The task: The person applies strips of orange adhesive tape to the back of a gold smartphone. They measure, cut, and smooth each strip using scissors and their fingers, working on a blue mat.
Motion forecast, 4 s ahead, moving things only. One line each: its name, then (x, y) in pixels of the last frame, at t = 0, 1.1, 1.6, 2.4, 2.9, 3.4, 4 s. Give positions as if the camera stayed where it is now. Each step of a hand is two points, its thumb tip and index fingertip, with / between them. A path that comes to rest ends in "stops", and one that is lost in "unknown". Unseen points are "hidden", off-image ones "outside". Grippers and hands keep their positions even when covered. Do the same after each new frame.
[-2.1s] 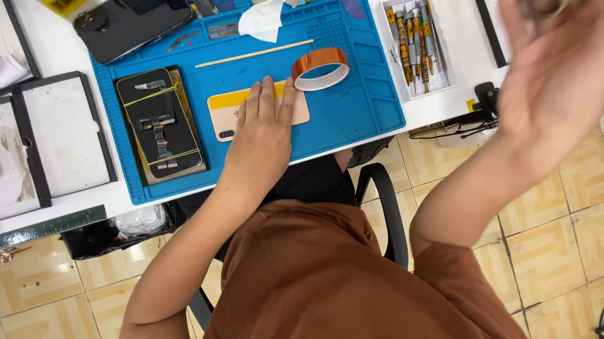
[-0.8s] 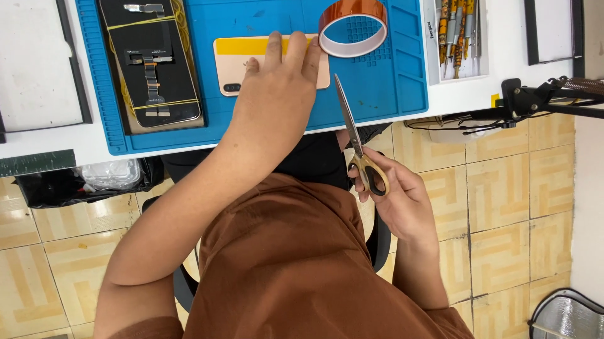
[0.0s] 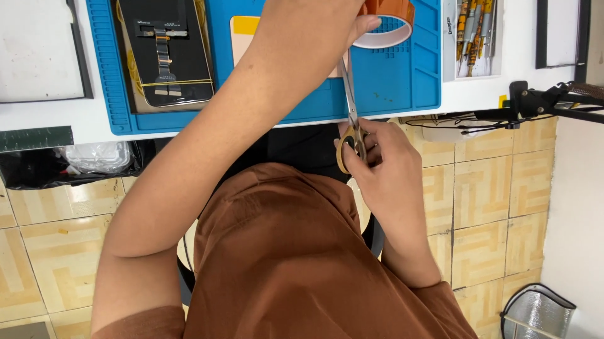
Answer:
roll of orange tape: (382, 19) (384, 15) (393, 13) (413, 64) (421, 14) outside outside
gold-handled scissors: (352, 121) (346, 97) (367, 118) (424, 77) stops
gold smartphone: (283, 47) (283, 47) (283, 47) (283, 47) (283, 47) (294, 53) (283, 52)
left hand: (372, 17)/(358, 18) (378, 12)/(362, 14) (392, 7)/outside (375, 62)/(412, 61) (316, 85)/outside (299, 87)/outside (292, 87)/(274, 30)
right hand: (346, 148)/(354, 124) (343, 117)/(347, 94) (368, 145)/(372, 119) (432, 92)/(480, 41) (423, 57)/(423, 41) (366, 31)/(371, 31) (328, 19)/(331, 26)

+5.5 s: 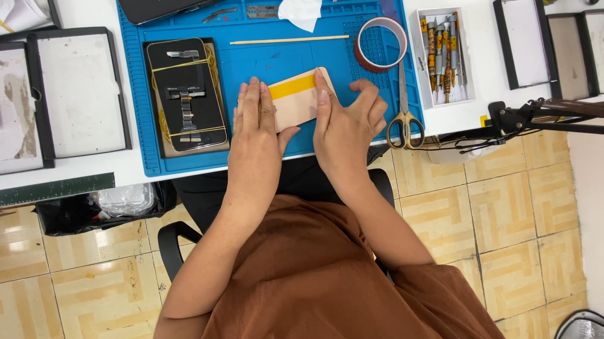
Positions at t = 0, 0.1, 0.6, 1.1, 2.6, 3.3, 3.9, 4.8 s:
roll of orange tape: (380, 44) (380, 44) (384, 45) (339, 114) (300, 155) (296, 152) (355, 91) (361, 83)
left hand: (295, 125)/(265, 87) (295, 125)/(266, 87) (306, 131)/(289, 72) (351, 148)/(330, 91) (245, 131)/(247, 124) (247, 122)/(249, 116) (248, 91)/(247, 87) (257, 95)/(252, 97)
right hand: (324, 94)/(316, 78) (326, 95)/(323, 77) (373, 69)/(376, 63) (348, 146)/(340, 143) (309, 183)/(312, 169) (324, 172)/(320, 165) (373, 106)/(367, 86) (362, 96)/(351, 74)

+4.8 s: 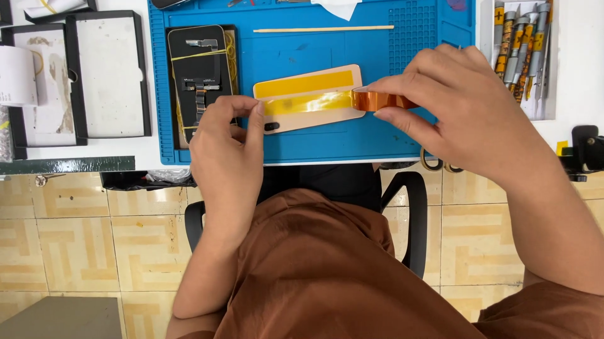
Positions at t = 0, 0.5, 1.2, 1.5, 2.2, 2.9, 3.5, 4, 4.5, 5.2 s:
roll of orange tape: (385, 100) (389, 99) (385, 97) (384, 97) (381, 94) (378, 91) (375, 87) (379, 82) (374, 84) (374, 84)
left hand: (259, 106)/(255, 105) (263, 106)/(260, 103) (265, 103)/(247, 91) (266, 102)/(248, 90) (263, 105)/(247, 91) (247, 134)/(253, 98) (260, 133)/(262, 100) (272, 134)/(270, 100) (275, 133)/(265, 99) (270, 127)/(246, 96)
right hand: (384, 116)/(373, 88) (385, 111)/(373, 85) (377, 111)/(368, 86) (376, 111)/(368, 86) (376, 103)/(365, 80) (376, 105)/(364, 73) (374, 103)/(362, 61) (377, 95)/(375, 36) (297, 168)/(291, 134) (301, 133)/(283, 99)

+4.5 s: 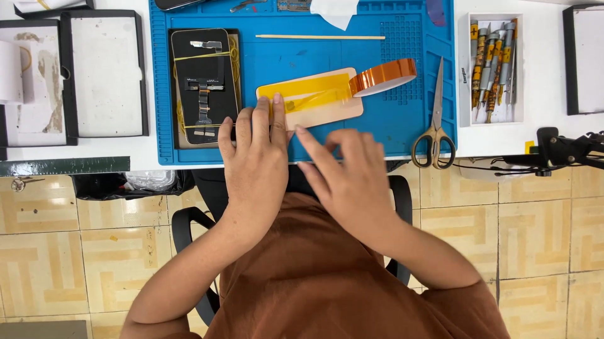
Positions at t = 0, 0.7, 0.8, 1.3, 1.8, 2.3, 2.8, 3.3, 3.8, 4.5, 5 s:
roll of orange tape: (383, 77) (383, 77) (383, 77) (383, 77) (383, 77) (383, 77) (373, 87) (399, 82) (407, 89) stops
gold-handled scissors: (435, 123) (435, 123) (435, 123) (435, 123) (435, 123) (435, 123) (435, 123) (435, 123) (436, 125) (437, 127) (421, 182)
left hand: (280, 129)/(275, 95) (277, 123)/(260, 90) (278, 124)/(261, 90) (283, 125)/(262, 92) (280, 127)/(265, 95) (299, 135)/(312, 108) (325, 132)/(339, 98) (323, 134)/(342, 96) (325, 132)/(347, 91) (334, 136)/(357, 99) (385, 103)/(383, 71)
right hand: (305, 161)/(302, 127) (305, 130)/(290, 96) (313, 129)/(295, 95) (338, 130)/(321, 93) (359, 131)/(343, 94) (363, 140)/(342, 113) (380, 89)/(397, 46) (428, 76)/(423, 51) (420, 107)/(461, 54) (435, 153)/(455, 130) (426, 209)/(429, 181)

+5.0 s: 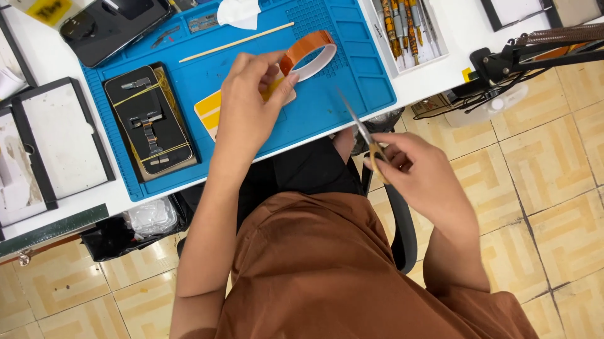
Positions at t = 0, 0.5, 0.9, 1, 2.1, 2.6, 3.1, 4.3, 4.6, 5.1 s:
roll of orange tape: (308, 56) (299, 52) (292, 52) (292, 51) (286, 53) (286, 51) (286, 52) (282, 50) (281, 51) (271, 42)
gold-handled scissors: (368, 139) (324, 135) (318, 134) (318, 133) (311, 123) (313, 121) (312, 120) (314, 117) (313, 118) (379, 94)
left hand: (295, 78)/(282, 51) (285, 75)/(279, 61) (281, 77)/(276, 65) (281, 78)/(276, 66) (278, 81)/(274, 69) (279, 79)/(274, 67) (277, 77)/(274, 67) (275, 75)/(271, 64) (273, 76)/(271, 62) (264, 70)/(263, 54)
right hand: (371, 161)/(369, 136) (330, 162)/(328, 133) (322, 161)/(327, 135) (321, 159)/(326, 133) (315, 149)/(315, 118) (318, 147)/(315, 114) (316, 143)/(313, 112) (319, 139)/(312, 110) (317, 139)/(312, 109) (371, 123)/(375, 91)

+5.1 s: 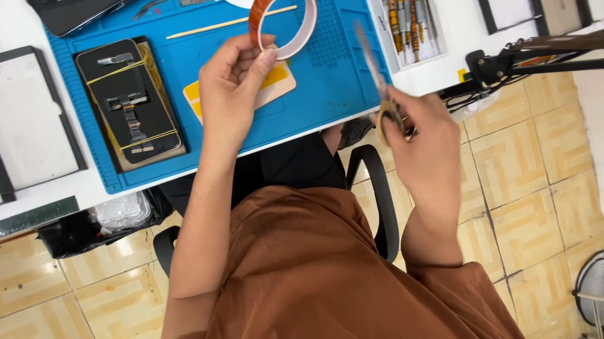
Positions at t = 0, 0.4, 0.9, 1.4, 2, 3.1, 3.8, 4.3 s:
roll of orange tape: (283, 24) (249, 9) (237, 7) (257, 19) (313, 140) (274, 78) (263, 71) (260, 72)
gold-handled scissors: (382, 89) (424, 28) stops
left hand: (272, 54)/(271, 37) (243, 49)/(243, 31) (232, 51)/(232, 31) (244, 63)/(234, 33) (260, 147)/(267, 118) (214, 103)/(203, 98) (218, 100)/(206, 99) (217, 99)/(207, 101)
right hand: (376, 118)/(383, 85) (422, 51)/(434, 21) (271, 65)/(297, 34) (297, 55)/outside (322, 131)/(315, 132) (292, 91)/(268, 70) (272, 83)/(246, 66) (271, 84)/(244, 67)

